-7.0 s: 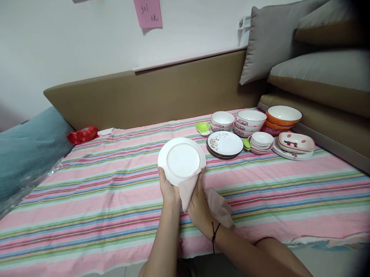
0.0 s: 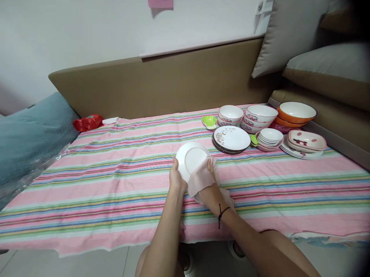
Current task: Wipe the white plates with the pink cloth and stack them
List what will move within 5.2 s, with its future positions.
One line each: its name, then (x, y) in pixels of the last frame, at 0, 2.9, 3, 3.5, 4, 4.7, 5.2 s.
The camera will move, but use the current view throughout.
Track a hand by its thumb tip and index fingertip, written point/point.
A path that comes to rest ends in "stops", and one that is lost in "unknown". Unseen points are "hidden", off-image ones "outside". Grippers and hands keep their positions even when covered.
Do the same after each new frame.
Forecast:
plain white plate: (194, 162) (185, 153) (183, 151) (182, 151) (204, 158) (194, 167) (198, 157)
left hand: (175, 156)/(186, 154) (163, 160)/(169, 150) (160, 158)/(165, 149) (163, 155)/(170, 151) (221, 180)/(230, 166) (166, 156)/(175, 147) (174, 151)/(173, 147)

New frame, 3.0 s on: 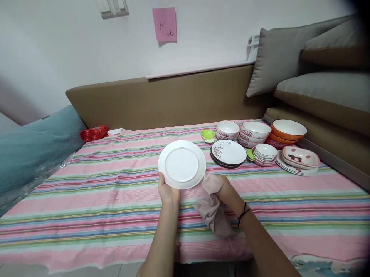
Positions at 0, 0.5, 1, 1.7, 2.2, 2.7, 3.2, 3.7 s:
plain white plate: (182, 164) (180, 164) (201, 170) (191, 179) (196, 168) (227, 140) (234, 144) (231, 147)
pink cloth: (213, 205) (219, 208) (219, 208) (219, 208) (219, 208) (219, 208) (227, 190) (213, 179)
left hand: (159, 171)/(165, 161) (163, 167)/(169, 164) (217, 195)/(224, 181) (165, 169)/(174, 160) (173, 164)/(173, 159) (196, 169)/(199, 165) (223, 205)/(218, 184) (210, 185)/(209, 175)
right hand: (207, 184)/(207, 181) (223, 178)/(221, 170) (215, 169)/(210, 169) (211, 169)/(203, 169) (214, 159)/(210, 160) (242, 149)/(242, 148) (243, 153)/(247, 153) (240, 155)/(246, 155)

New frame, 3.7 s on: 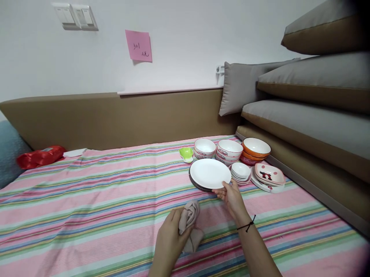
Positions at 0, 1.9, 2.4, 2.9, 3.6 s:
plain white plate: (210, 173) hidden (208, 172) (208, 173) (215, 183)
pink cloth: (191, 225) (191, 229) (191, 230) (191, 231) (192, 246)
left hand: (190, 224)/(189, 209) (187, 214)/(188, 208) (186, 213)/(189, 207) (188, 217)/(188, 210) (163, 272)/outside

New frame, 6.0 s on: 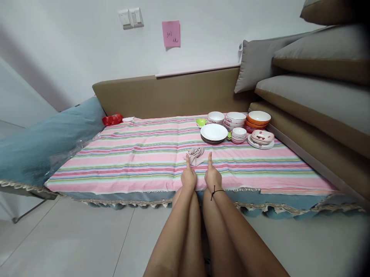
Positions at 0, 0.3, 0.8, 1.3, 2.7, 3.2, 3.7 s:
plain white plate: (214, 132) (214, 132) (214, 132) (214, 132) (214, 132) (211, 132) (206, 130)
left hand: (192, 170)/(185, 157) (192, 171)/(184, 157) (190, 171)/(184, 158) (189, 171)/(184, 159) (192, 165)/(192, 164) (181, 173)/(181, 173) unknown

